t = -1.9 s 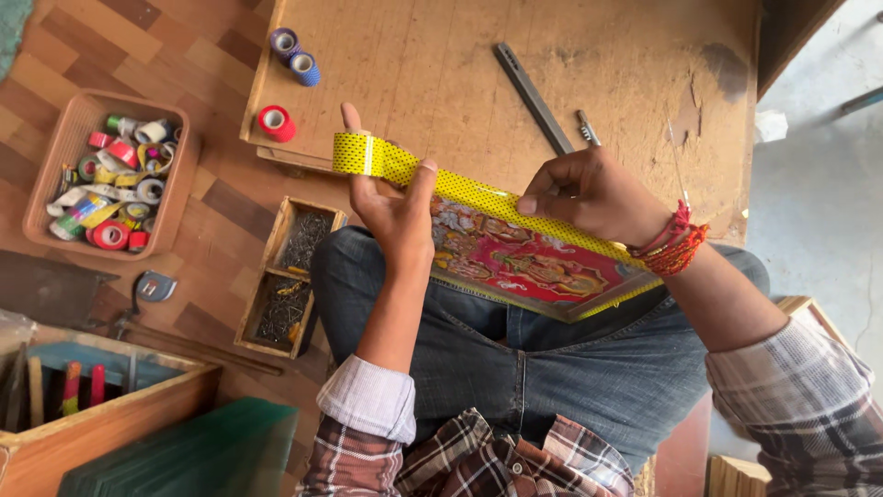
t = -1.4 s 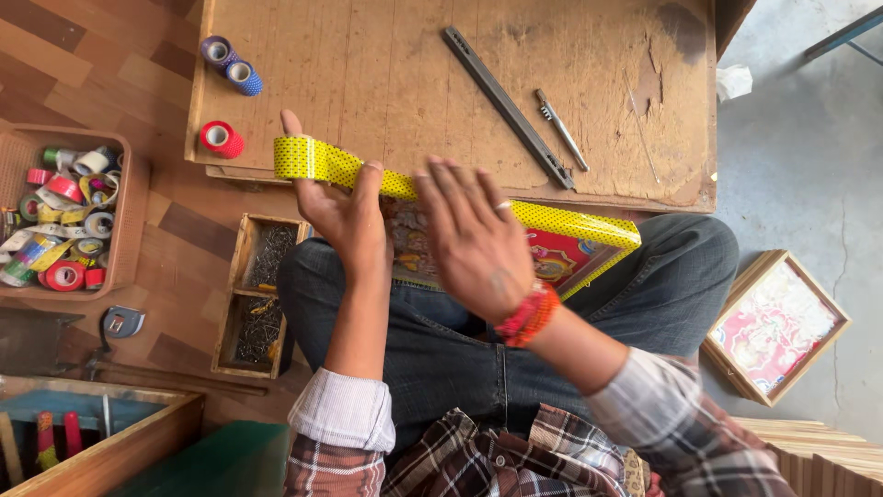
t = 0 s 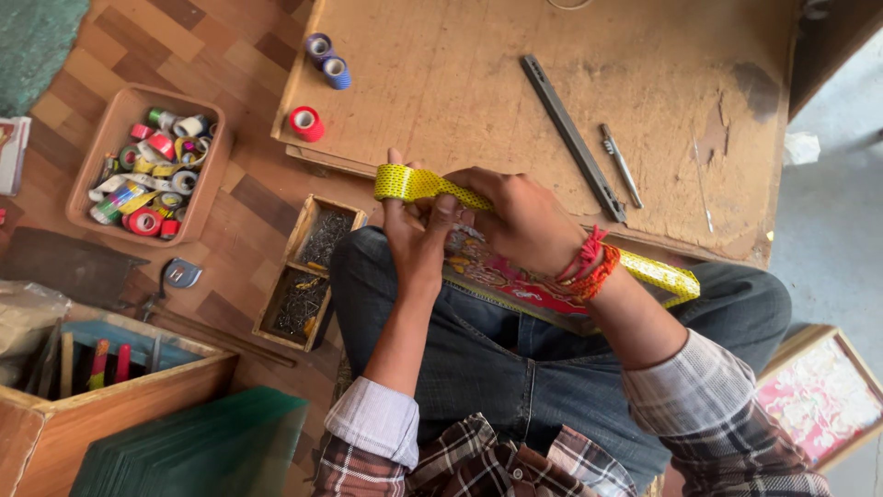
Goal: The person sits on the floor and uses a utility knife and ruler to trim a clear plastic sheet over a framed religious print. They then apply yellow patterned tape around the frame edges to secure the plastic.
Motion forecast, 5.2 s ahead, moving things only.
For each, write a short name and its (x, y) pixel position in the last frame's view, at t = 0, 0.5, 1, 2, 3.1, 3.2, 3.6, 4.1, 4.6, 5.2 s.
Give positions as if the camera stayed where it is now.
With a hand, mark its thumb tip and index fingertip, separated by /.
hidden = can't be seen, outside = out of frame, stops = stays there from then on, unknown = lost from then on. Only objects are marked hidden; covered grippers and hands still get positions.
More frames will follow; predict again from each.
framed religious print with yellow taped edges: (541, 273) (557, 268) (537, 264) (564, 264) (582, 267) (582, 265) (579, 264) (583, 270) (580, 280) (566, 272)
yellow dotted tape roll: (395, 182) (402, 176) (652, 168) (431, 150) (464, 148) (467, 140) (472, 138) (469, 147) (454, 163) (435, 172)
left hand: (448, 200)/(395, 155) (462, 192)/(401, 145) (688, 260)/(665, 155) (494, 172)/(436, 109) (533, 175)/(476, 97) (529, 170)/(482, 100) (535, 162)/(487, 90) (556, 191)/(476, 96) (521, 179)/(463, 111) (496, 185)/(451, 124)
right hand: (460, 217)/(448, 183) (666, 304)/(678, 271) (601, 300)/(602, 270) (638, 276)/(641, 266) (719, 262)/(707, 234) (720, 267)/(714, 230) (656, 258)/(631, 179) (598, 220)/(623, 205) (592, 215)/(587, 168) (684, 295)/(693, 244)

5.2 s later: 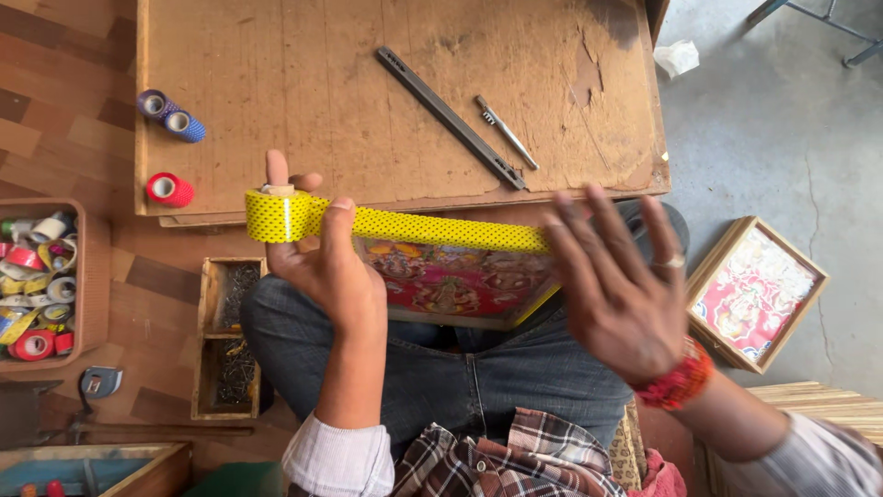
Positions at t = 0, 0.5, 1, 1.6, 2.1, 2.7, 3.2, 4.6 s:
framed religious print with yellow taped edges: (448, 269) (437, 306) (498, 351) (509, 326) (522, 320) (514, 268) (523, 273) (438, 228)
yellow dotted tape roll: (276, 215) (239, 295) (248, 351) (230, 355) (226, 363) (292, 229) (327, 225) (240, 212)
thin clear strip: (554, 139) (554, 139) (554, 139) (275, 192) (472, 148) (561, 128) stops
left hand: (349, 207)/(275, 161) (325, 290)/(242, 241) (306, 336)/(263, 290) (337, 369)/(245, 295) (348, 359)/(230, 302) (359, 257)/(305, 180) (389, 254)/(338, 181) (308, 207)/(236, 179)
right hand: (560, 259)/(550, 208) (579, 163)/(586, 138) (554, 146)/(561, 114) (309, 327)/(287, 285) (446, 166)/(428, 134) (466, 300)/(438, 247) (440, 298)/(410, 251) (514, 264)/(519, 253)

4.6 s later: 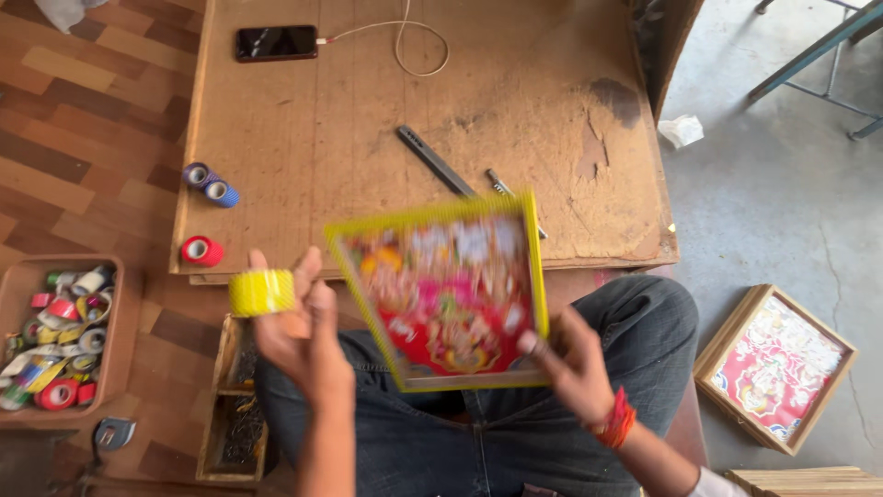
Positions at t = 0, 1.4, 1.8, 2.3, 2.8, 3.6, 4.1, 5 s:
framed religious print with yellow taped edges: (448, 293) (546, 67) stops
yellow dotted tape roll: (263, 291) (228, 257) stops
religious print in plain wooden frame: (778, 367) (778, 367) (807, 330) (663, 115) (408, 102) (392, 214) stops
clear sheet: hidden hidden hidden hidden hidden hidden outside (421, 242)
long dark gray ruler: (444, 168) (444, 168) (486, 181) (530, 184) stops
slim silver cutter: (508, 195) (508, 195) (524, 200) hidden hidden (547, 190) stops
left hand: (326, 288)/(263, 258) (354, 261)/(338, 233) (543, 239)/(525, 205) (451, 246)/(437, 224) (221, 320)/(207, 304) outside outside (394, 256)/(376, 210)
right hand: (521, 340)/(526, 327) (693, 348)/(738, 357) (745, 317)/(768, 323) (723, 236)/(711, 232) (494, 218)/(489, 197) (464, 280)/(455, 267) (438, 280)/(428, 256) (482, 309)/(481, 270)

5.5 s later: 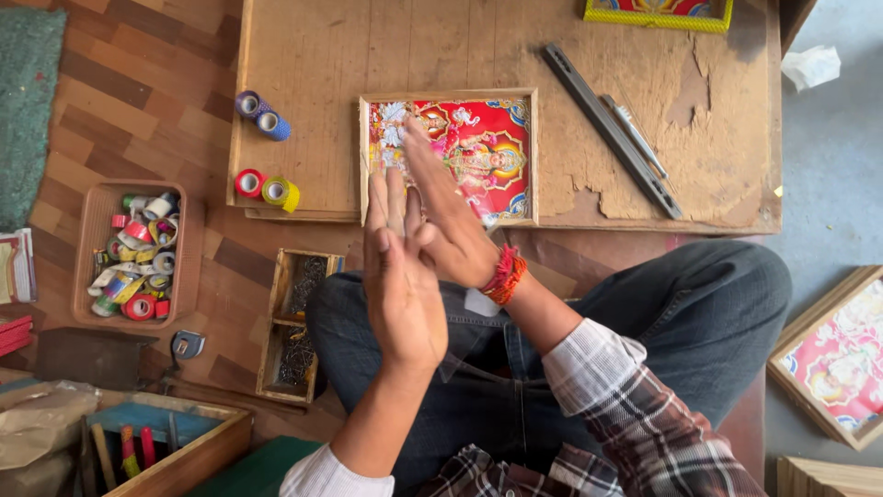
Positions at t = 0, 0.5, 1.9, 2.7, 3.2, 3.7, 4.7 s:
clear sheet: (435, 248) (427, 273) (578, 248) (444, 162) (444, 158) (443, 156) (436, 158)
left hand: (391, 238)/(379, 178) (346, 233)/(340, 180) (537, 217)/(529, 171) (393, 234)/(359, 193) (387, 232)/(359, 192) (382, 219)/(355, 182) (369, 230)/(357, 205)
right hand: (426, 229)/(413, 144) (461, 266)/(471, 200) (660, 272)/(642, 206) (535, 221)/(539, 173) (533, 234)/(521, 200) (528, 226)/(517, 191) (529, 223)/(516, 194)

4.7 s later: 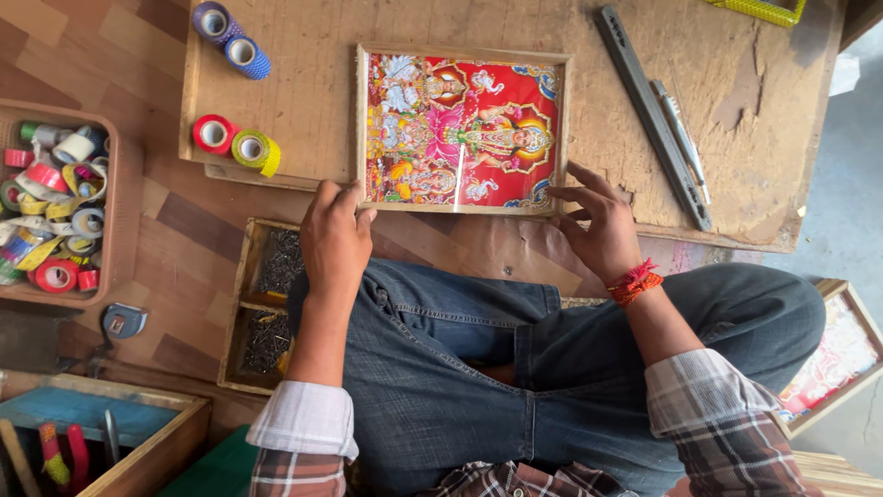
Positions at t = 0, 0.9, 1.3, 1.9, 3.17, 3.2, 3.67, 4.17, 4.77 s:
long dark gray ruler: (654, 117) (645, 129) (564, 127) (568, 120) (575, 128) stops
slim silver cutter: (682, 141) (682, 141) (682, 141) (674, 119) (603, 238) (604, 225) (611, 84) (622, 52) (662, 178)
left hand: (373, 211)/(362, 182) (369, 205)/(364, 170) (372, 202)/(366, 162) (576, 228)/(601, 125) (581, 239)/(601, 123) (584, 239)/(603, 121) (575, 236)/(590, 122) (569, 237)/(582, 128) (579, 239)/(589, 122)
right hand: (555, 221)/(548, 188) (644, 214)/(665, 177) (562, 206)/(571, 161) (654, 141)/(683, 104) (593, 237)/(596, 218) (591, 228)/(596, 209) (602, 78)/(603, 66) (587, 57)/(598, 55) (645, 178)/(646, 165)

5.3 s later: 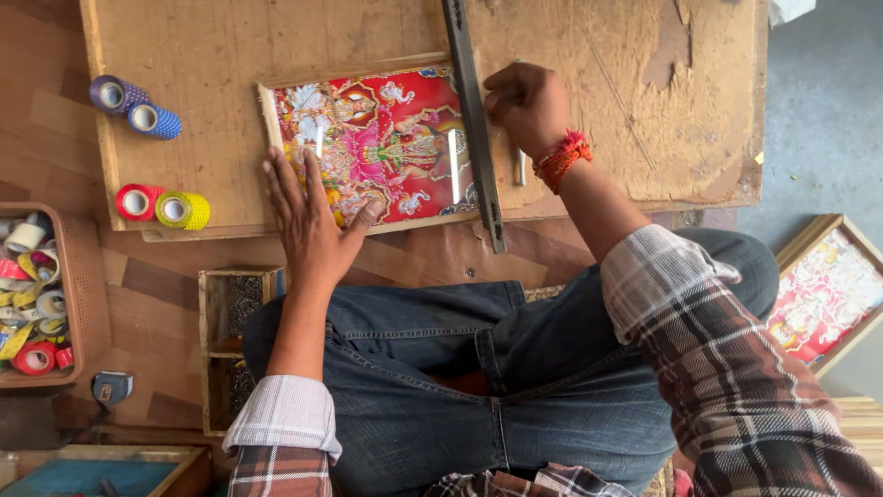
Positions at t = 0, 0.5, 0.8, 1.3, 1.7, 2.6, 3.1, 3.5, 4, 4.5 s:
yellow dotted tape roll: (182, 210) (182, 210) (182, 210) (182, 210) (182, 210) (181, 206) (366, 239) (447, 267) (497, 263) (524, 249)
religious print in plain wooden frame: (375, 148) (375, 148) (375, 148) (382, 139) (377, 130) (387, 134) stops
clear sheet: (375, 148) (375, 148) (375, 148) (382, 140) (377, 131) (387, 134) stops
long dark gray ruler: (475, 121) (475, 121) (475, 121) (475, 121) (475, 121) (529, 71) (540, 76) (559, 103) stops
thin clear strip: hidden (535, 56) (564, 96) (564, 96) (564, 96) hidden hidden hidden hidden hidden
left hand: (387, 198)/(303, 134) (381, 198)/(299, 135) (355, 244)/(300, 181) (307, 225)/(289, 200) (304, 204)/(282, 174) (197, 214)/(164, 206) (353, 258)/(337, 248) (436, 293)/(421, 252) (329, 223)/(328, 226) (259, 175)/(258, 192)
right hand: (493, 96)/(486, 78) (522, 62)/(533, 37) (519, 168)/(511, 143) (483, 223)/(478, 210) (464, 227)/(471, 192) (558, 147)/(551, 123) (512, 176)/(522, 126) (454, 287)/(444, 263) (486, 286)/(479, 263) (514, 274)/(491, 233)

